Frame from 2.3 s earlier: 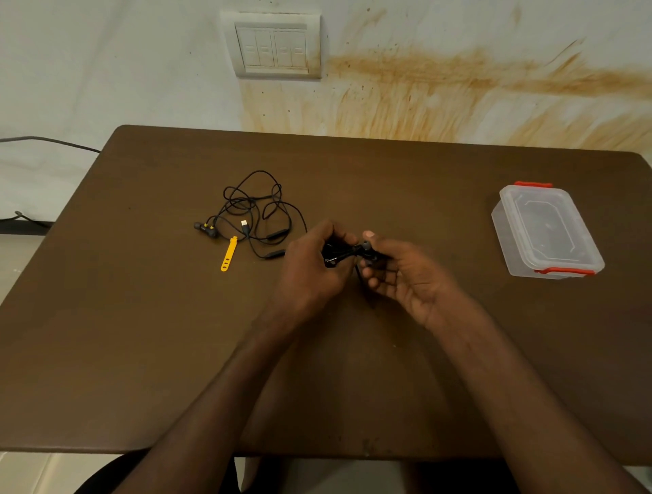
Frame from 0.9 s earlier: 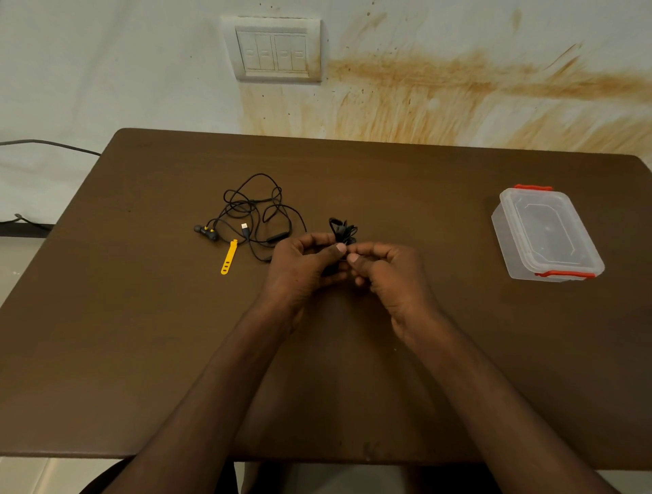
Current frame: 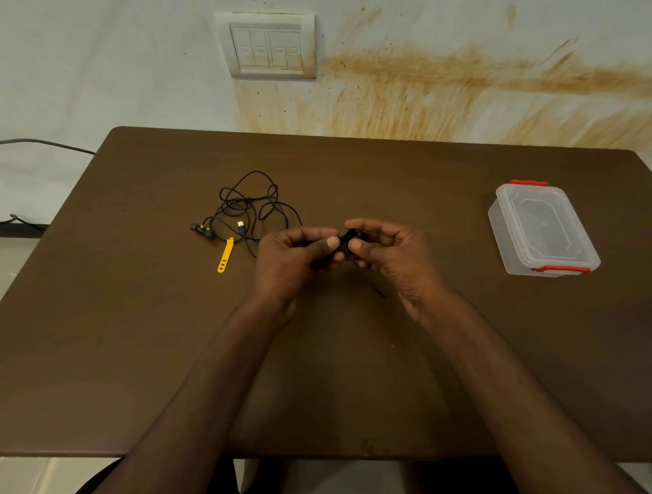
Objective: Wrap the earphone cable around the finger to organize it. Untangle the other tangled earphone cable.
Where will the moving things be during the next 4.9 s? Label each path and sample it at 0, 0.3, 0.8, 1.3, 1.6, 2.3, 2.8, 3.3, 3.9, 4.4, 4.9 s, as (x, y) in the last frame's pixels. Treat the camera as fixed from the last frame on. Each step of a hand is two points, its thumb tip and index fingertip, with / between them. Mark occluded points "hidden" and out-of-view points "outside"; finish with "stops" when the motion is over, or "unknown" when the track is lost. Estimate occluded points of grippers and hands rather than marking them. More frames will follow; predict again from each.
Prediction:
coiled black cable with grey tie: (344, 245) (352, 243) (411, 233) (408, 239) (405, 244) stops
black earphones with yellow tie: (247, 215) (247, 215) (247, 215) (243, 222) (233, 229) (238, 236) (237, 236) (283, 240) (290, 240) (285, 256) (285, 240)
left hand: (332, 245)/(334, 237) (336, 240)/(331, 235) (293, 262)/(281, 238) (299, 262)/(299, 258) (312, 285)/(319, 284) (268, 246)/(282, 258) (262, 244)/(254, 234) (251, 228)/(240, 201) (146, 224)/(134, 217) (266, 227)/(254, 216) (302, 232)/(310, 236)
right hand: (352, 247)/(349, 227) (361, 242)/(363, 228) (422, 229)/(443, 221) (387, 234)/(396, 210) (315, 226)/(308, 214) (266, 254)/(257, 257) (292, 238)/(269, 211) (339, 244)/(315, 217) (339, 224)/(325, 219) (320, 220)/(308, 204) (312, 223)/(314, 189)

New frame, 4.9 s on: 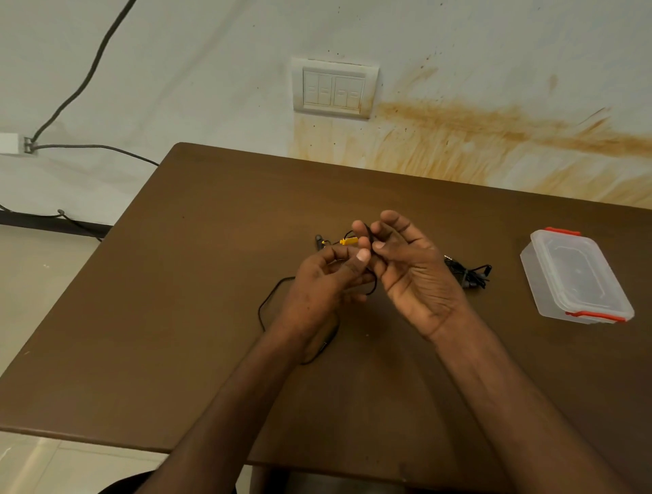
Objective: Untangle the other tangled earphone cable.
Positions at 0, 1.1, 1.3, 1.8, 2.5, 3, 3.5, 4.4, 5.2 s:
black earphones with yellow tie: (351, 260) (342, 302) (364, 290) (374, 280) (399, 291) (395, 291) (332, 272) (389, 286) (402, 290)
left hand: (361, 255)/(365, 259) (272, 218)/(279, 221) (227, 222)/(233, 228) (339, 268)/(351, 231) (304, 224)/(324, 218) (315, 258)/(326, 272) (338, 268)/(341, 288) (304, 247)/(294, 225) (266, 244)/(271, 245)
right hand: (373, 247)/(379, 217) (355, 276)/(349, 270) (380, 254)/(376, 248) (382, 247)/(372, 236) (418, 253)/(418, 236) (440, 212)/(417, 209) (354, 273)/(326, 240) (402, 237)/(388, 229) (401, 241)/(393, 234)

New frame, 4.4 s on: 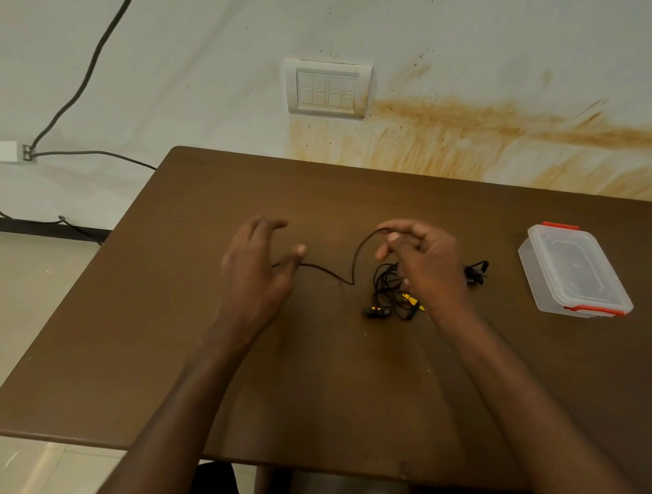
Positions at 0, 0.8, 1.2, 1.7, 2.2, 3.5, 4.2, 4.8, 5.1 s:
black earphones with yellow tie: (385, 285) (399, 288) (390, 290) (421, 291) (385, 282) (358, 291) (348, 278) (361, 272) (359, 261)
left hand: (300, 248)/(290, 226) (263, 246)/(268, 247) (371, 252)/(363, 241) (246, 227)/(245, 237) (316, 239)/(306, 210) (347, 247)/(344, 234) (340, 241)/(340, 224) (323, 248)/(330, 230) (241, 239)/(257, 229)
right hand: (397, 236)/(383, 228) (396, 240)/(389, 233) (378, 241)/(369, 230) (404, 257)/(402, 255) (412, 246)/(403, 220) (374, 279)/(371, 265) (406, 251)/(393, 232) (396, 233)/(389, 234) (444, 217)/(430, 225)

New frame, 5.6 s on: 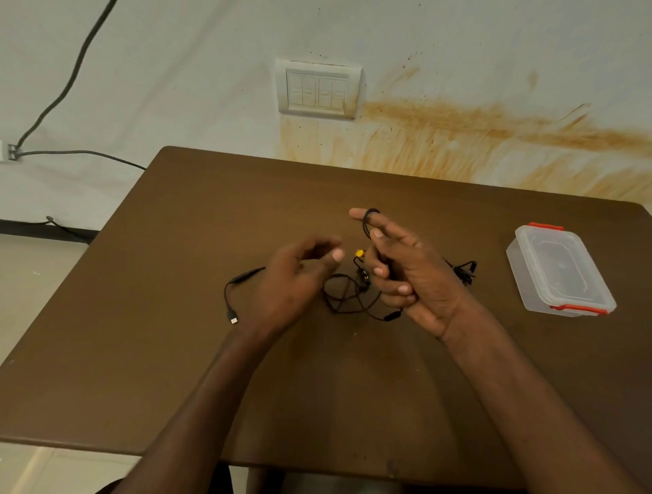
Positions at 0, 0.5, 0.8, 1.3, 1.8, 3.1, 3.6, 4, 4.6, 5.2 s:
black earphones with yellow tie: (357, 283) (334, 262) (334, 254) (336, 262) (342, 268) (346, 280) (348, 277) (341, 265) (324, 284) (317, 272)
left hand: (338, 257)/(342, 245) (313, 238)/(314, 234) (294, 226)/(297, 221) (291, 220)/(298, 222) (320, 245)/(315, 232) (320, 257)/(312, 253) (321, 260)/(321, 246) (291, 223)/(306, 229) (313, 235)/(319, 212) (256, 225)/(243, 194)
right hand: (373, 234)/(353, 214) (401, 226)/(385, 218) (409, 229)/(396, 229) (400, 224)/(383, 241) (399, 224)/(397, 232) (362, 256)/(357, 255) (410, 274)/(399, 255) (406, 280)/(398, 257) (341, 250)/(334, 241) (396, 242)/(390, 238)

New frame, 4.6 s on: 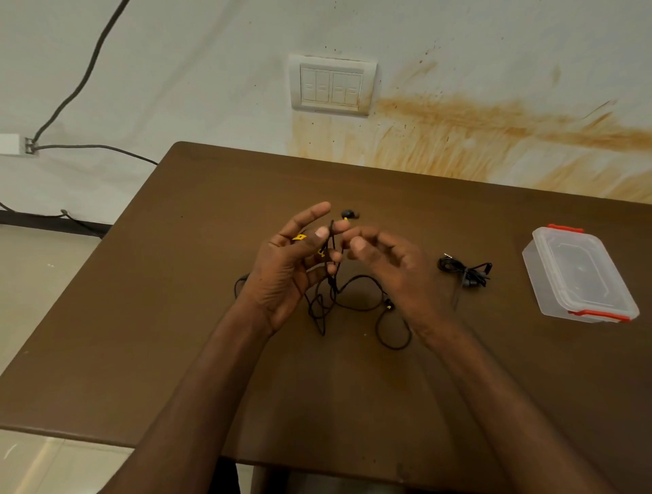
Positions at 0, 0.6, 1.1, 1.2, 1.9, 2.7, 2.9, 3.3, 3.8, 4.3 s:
black earphones with yellow tie: (336, 283) (329, 271) (329, 288) (340, 272) (308, 259) (316, 273) (320, 281) (288, 291) (289, 290) (306, 281)
left hand: (326, 232)/(332, 210) (268, 221)/(255, 190) (329, 250)/(324, 202) (319, 256)/(301, 200) (230, 192)/(236, 204) (158, 167)/(194, 202) (185, 189)/(193, 222) (275, 251)/(280, 254) (273, 245)/(274, 240) (214, 268)/(224, 241)
right hand: (354, 249)/(347, 240) (409, 242)/(404, 238) (363, 241)/(354, 233) (399, 222)/(388, 223) (463, 217)/(454, 196) (480, 207)/(476, 222) (449, 219)/(448, 226) (298, 279)/(294, 252) (288, 285)/(284, 277) (353, 256)/(343, 245)

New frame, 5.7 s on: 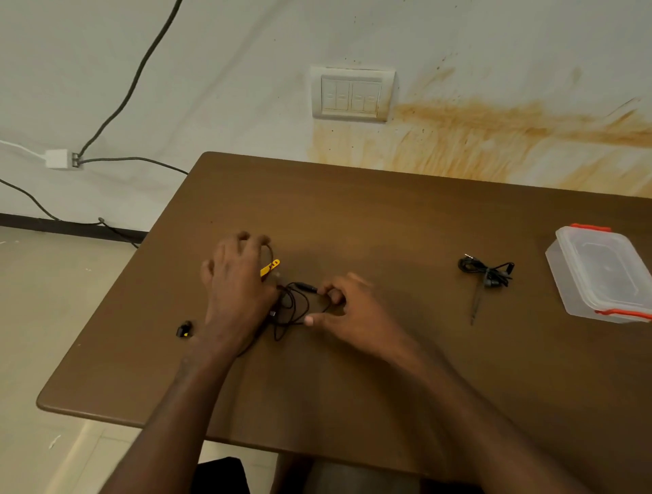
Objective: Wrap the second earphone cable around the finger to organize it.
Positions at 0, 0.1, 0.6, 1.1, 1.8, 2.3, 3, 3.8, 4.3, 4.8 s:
black earphones with yellow tie: (283, 304) (295, 305) (311, 307) (356, 297) (353, 315) (375, 301) (339, 295) (337, 285) (337, 278) (319, 285)
left hand: (277, 280)/(272, 252) (288, 279)/(291, 265) (300, 264)/(291, 273) (378, 247)/(386, 259) (309, 213)/(335, 212) (354, 247)/(365, 278) (331, 222)/(345, 213) (285, 213)/(297, 194) (237, 218)/(245, 200) (178, 226)/(188, 213)
right hand: (310, 313)/(320, 296) (316, 303)/(324, 297) (366, 264)/(366, 268) (393, 238)/(389, 238) (349, 282)/(354, 297) (422, 219)/(408, 235) (358, 278)/(355, 295) (387, 289)/(377, 283) (420, 234)/(404, 233) (438, 262)/(434, 272)

